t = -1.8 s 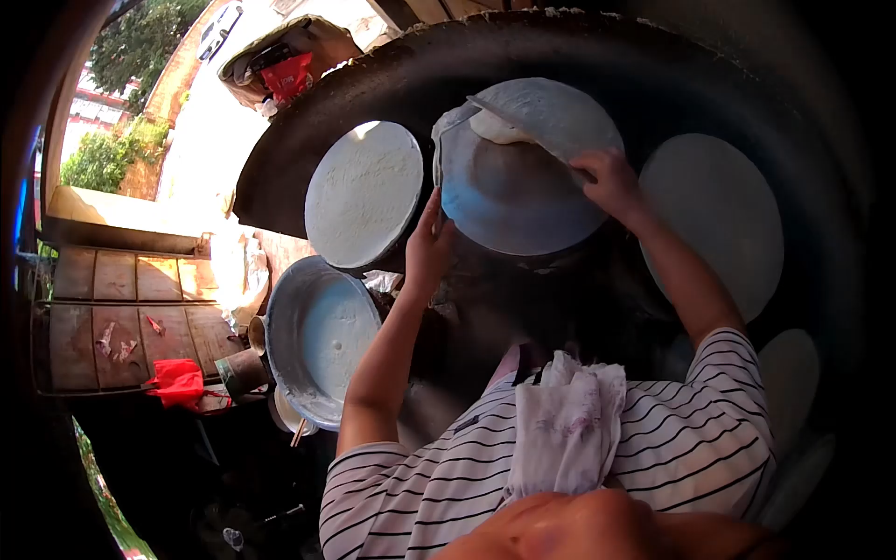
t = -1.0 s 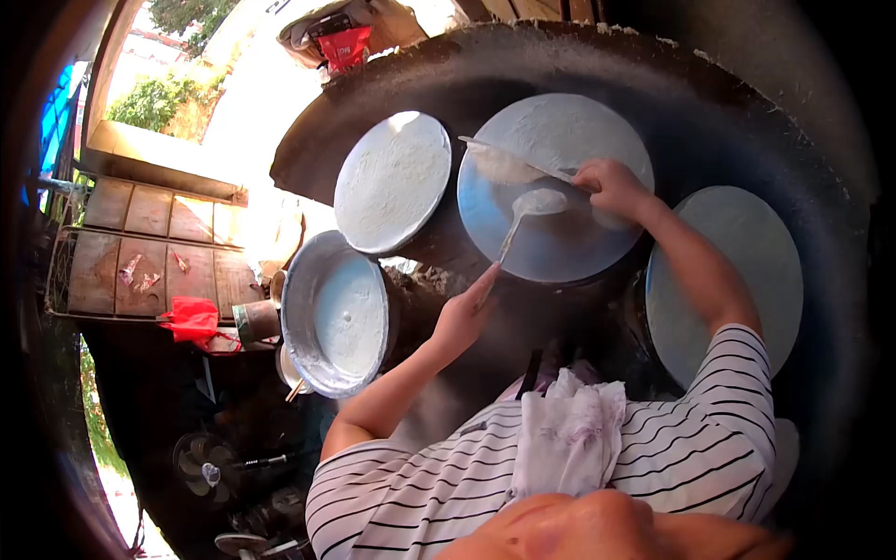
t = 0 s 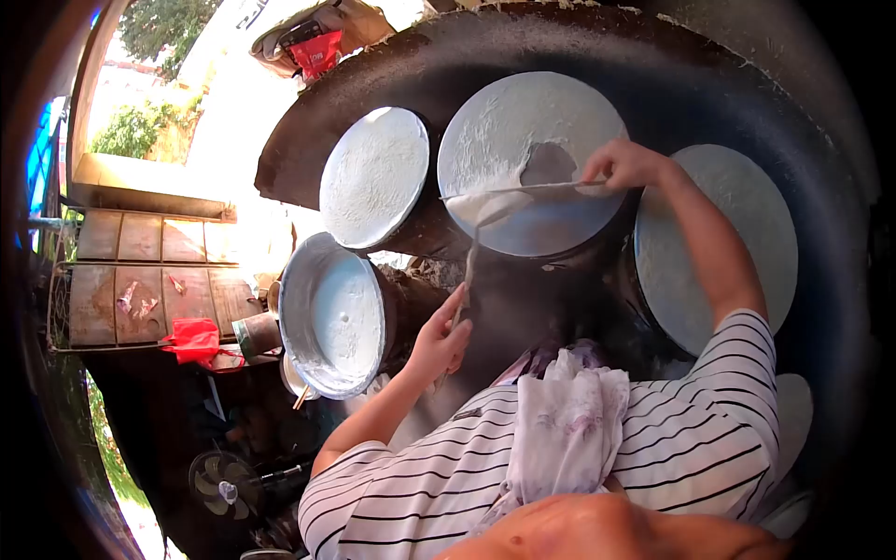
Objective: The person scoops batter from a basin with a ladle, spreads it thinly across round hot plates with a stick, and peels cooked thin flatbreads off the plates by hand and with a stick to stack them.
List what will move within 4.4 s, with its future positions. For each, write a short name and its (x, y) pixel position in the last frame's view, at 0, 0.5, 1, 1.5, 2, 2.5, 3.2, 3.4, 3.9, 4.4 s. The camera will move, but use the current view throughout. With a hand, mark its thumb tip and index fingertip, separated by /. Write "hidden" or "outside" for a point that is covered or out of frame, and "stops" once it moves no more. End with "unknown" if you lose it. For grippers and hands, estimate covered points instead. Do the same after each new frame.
metal ladle: (473, 252) (294, 235) (235, 288) (258, 279) (405, 204) (569, 154) (475, 167) (497, 218) (277, 276) (364, 311)
long flat wooden stick: (529, 189) (534, 224) (475, 277) (537, 274) (594, 241) (585, 204) (616, 223) (536, 233) (552, 221) (489, 334)
left hand: (470, 328)/(464, 288) (322, 301)/(302, 248) (269, 333)/(244, 291) (294, 326)/(269, 282) (432, 288)/(412, 224) (559, 209)/(571, 162) (473, 161)/(469, 175) (507, 219)/(503, 223) (273, 291)/(276, 318) (360, 303)/(365, 308)
right hand: (615, 184)/(589, 177) (565, 322)/(569, 299) (468, 301)/(479, 290) (538, 315)/(546, 297) (603, 297)/(607, 280) (600, 234)/(600, 212) (620, 269)/(626, 252) (548, 277)/(550, 262) (552, 257)/(562, 240) (504, 388)/(520, 373)

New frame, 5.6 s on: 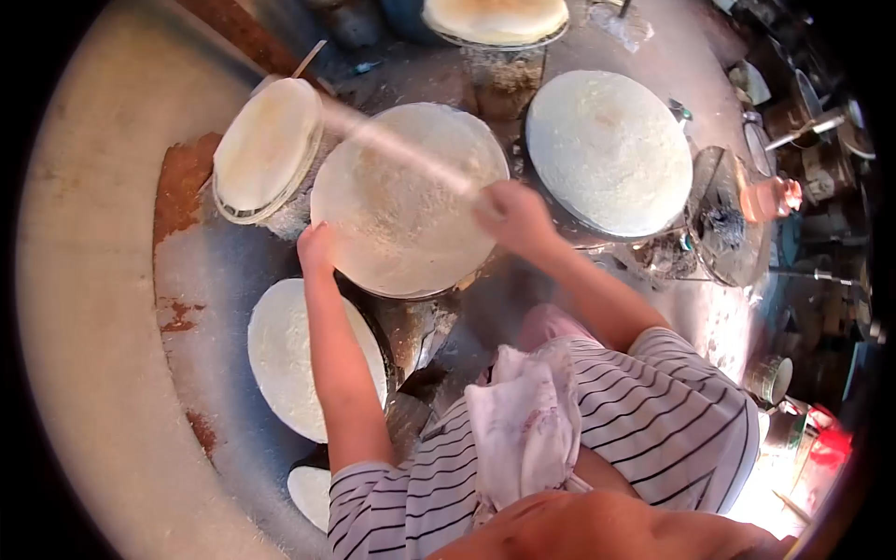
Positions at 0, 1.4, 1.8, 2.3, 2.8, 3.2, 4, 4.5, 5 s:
long flat wooden stick: (413, 158) outside outside (677, 58) (703, 100) (696, 74) outside outside (563, 146)
thin round flatbread: (409, 199) outside (507, 2) (515, 18) (515, 18) (515, 18) (515, 18) hidden hidden
thin round flatbread: (609, 153) (609, 153) (609, 153) (609, 153) (619, 152) (674, 134) (549, 74) (493, 9) (542, 2)
left hand: (325, 217)/(333, 214) outside (472, 24)/(470, 19) (533, 103)/(513, 90) (544, 98)/(538, 100) (632, 111)/(632, 106) outside (473, 25)/(470, 23) (443, 118)/(436, 106)
right hand: (480, 210)/(487, 200) outside (560, 4)/(555, 0) (684, 91)/(680, 93) (719, 144)/(716, 149) (696, 111)/(695, 99) (624, 6)/(634, 2) (562, 4)/(556, 2) (572, 12)/(566, 10)

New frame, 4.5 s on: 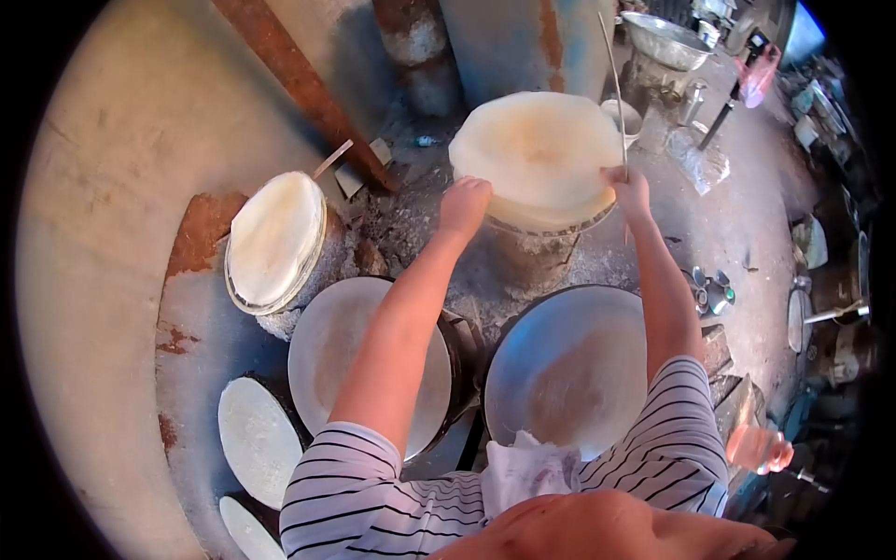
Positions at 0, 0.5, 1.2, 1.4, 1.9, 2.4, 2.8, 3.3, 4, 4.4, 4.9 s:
long flat wooden stick: (620, 119) (499, 417) outside outside outside outside outside outside (233, 157) (301, 168) (289, 259)
thin round flatbread: (539, 151) (593, 153) stops
thin round flatbread: hidden outside outside outside outside hidden outside outside (158, 286) (239, 249) (233, 285)
left hand: (488, 194)/(486, 190) (381, 354)/(377, 340) outside outside outside unknown
right hand: (615, 177)/(609, 172) (624, 190)/(620, 182) outside outside outside outside outside outside (241, 193)/(243, 195) (313, 216)/(317, 213) (334, 313)/(327, 314)

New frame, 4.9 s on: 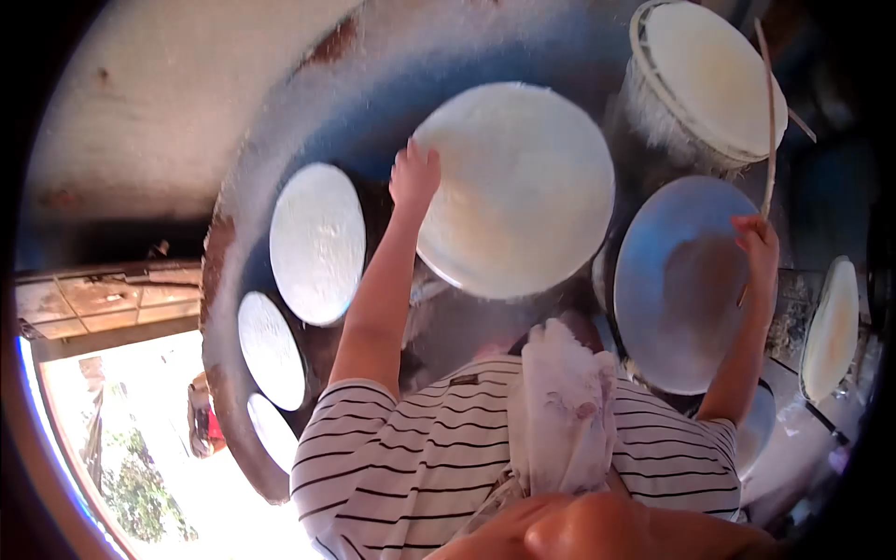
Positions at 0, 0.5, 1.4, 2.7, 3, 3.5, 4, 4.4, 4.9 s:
metal ladle: hidden hidden hidden (386, 505) (364, 517) (368, 501) outside outside (343, 558)
long flat wooden stick: (771, 154) (656, 89) (800, 107) (340, 495) (340, 499) (367, 504) (328, 558) outside (389, 542)
thin round flatbread: (511, 189) (516, 184) (720, 78) hidden hidden hidden hidden hidden (727, 76)
left hand: (434, 153)/(408, 143) (414, 188)/(409, 195) (673, 83)/(680, 77) (392, 498)/(394, 504) (373, 514)/(371, 511) (368, 495)/(367, 495) outside outside (343, 552)/(346, 557)
right hand: (748, 228)/(741, 219) (625, 110)/(630, 76) (777, 131)/(774, 129) (343, 485)/(345, 484) (343, 495)/(346, 491) (370, 505)/(368, 499) outside/(336, 555) outside outside/(418, 550)

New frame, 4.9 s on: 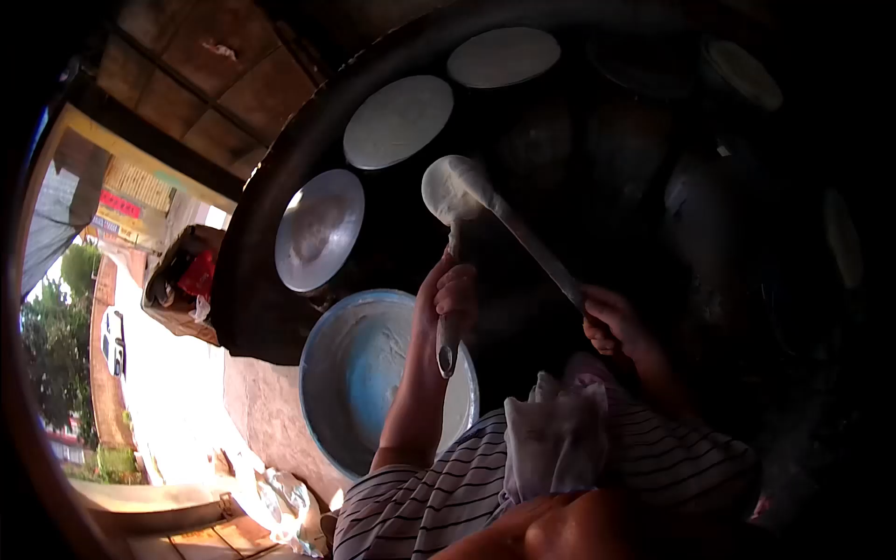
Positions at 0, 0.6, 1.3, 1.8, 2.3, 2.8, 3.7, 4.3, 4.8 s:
metal ladle: (454, 245) (789, 120) (777, 131) (772, 116) (762, 102) (736, 86) (737, 96) (758, 113) (746, 93)
long flat wooden stick: (539, 252) (786, 207) (787, 165) (773, 152) (785, 169) (775, 144) (771, 130) (765, 132) (756, 123)
left hand: (448, 249)/(447, 264) (785, 119)/(778, 120) (777, 130)/(773, 128) (773, 116)/(771, 113) (761, 100)/(759, 100) (735, 84)/(728, 82) (731, 94)/(729, 97) (752, 112)/(752, 118) (741, 96)/(744, 100)
right hand: (590, 297)/(573, 287) (767, 237)/(769, 231) (753, 177)/(763, 179) (756, 169)/(761, 165) (764, 181)/(769, 176) (764, 164)/(768, 159) (774, 159)/(772, 150) stops

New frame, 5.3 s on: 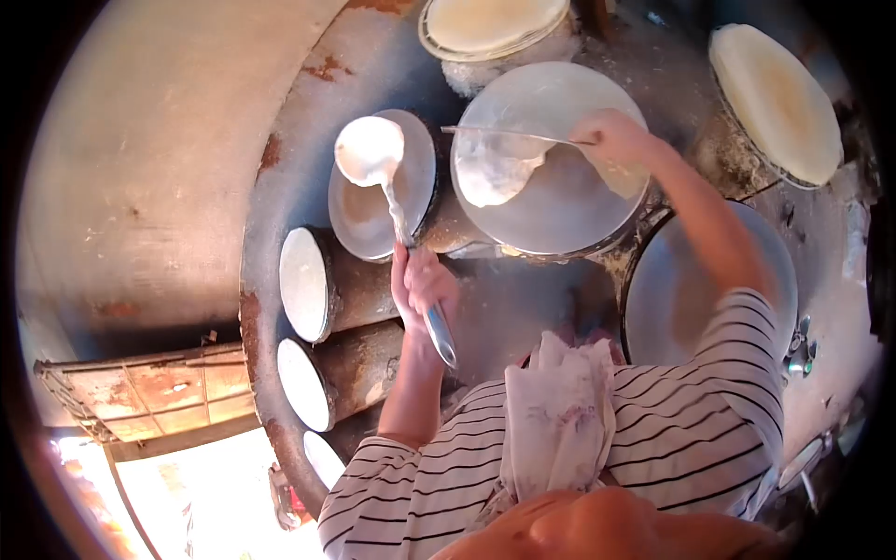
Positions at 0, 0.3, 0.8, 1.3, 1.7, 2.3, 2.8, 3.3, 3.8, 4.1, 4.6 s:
metal ladle: (399, 224) (392, 229) (380, 241) (299, 299) (236, 364) (263, 379) (453, 238) (469, 206) (499, 250) (434, 262) (459, 405)
long flat wooden stick: (525, 136) (577, 147) (576, 245) (481, 260) (515, 266) (571, 276) (630, 235) (621, 222) (550, 251) (586, 227) (556, 325)
left hand: (397, 248)/(400, 282) (389, 249)/(391, 284) (367, 257)/(365, 292) (297, 301)/(298, 320) (233, 373)/(236, 373) (243, 390)/(259, 400) (448, 245)/(463, 259) (462, 199)/(445, 222) (510, 248)/(499, 267) (424, 253)/(411, 278) (454, 384)/(428, 413)
right hand: (600, 163)/(583, 153) (639, 182)/(625, 169) (624, 289)/(614, 276) (472, 286)/(487, 275) (478, 305)/(490, 291) (571, 330)/(576, 313) (622, 302)/(631, 281) (624, 277)/(626, 258) (555, 303)/(560, 286) (589, 302)/(598, 277) (568, 383)/(578, 361)

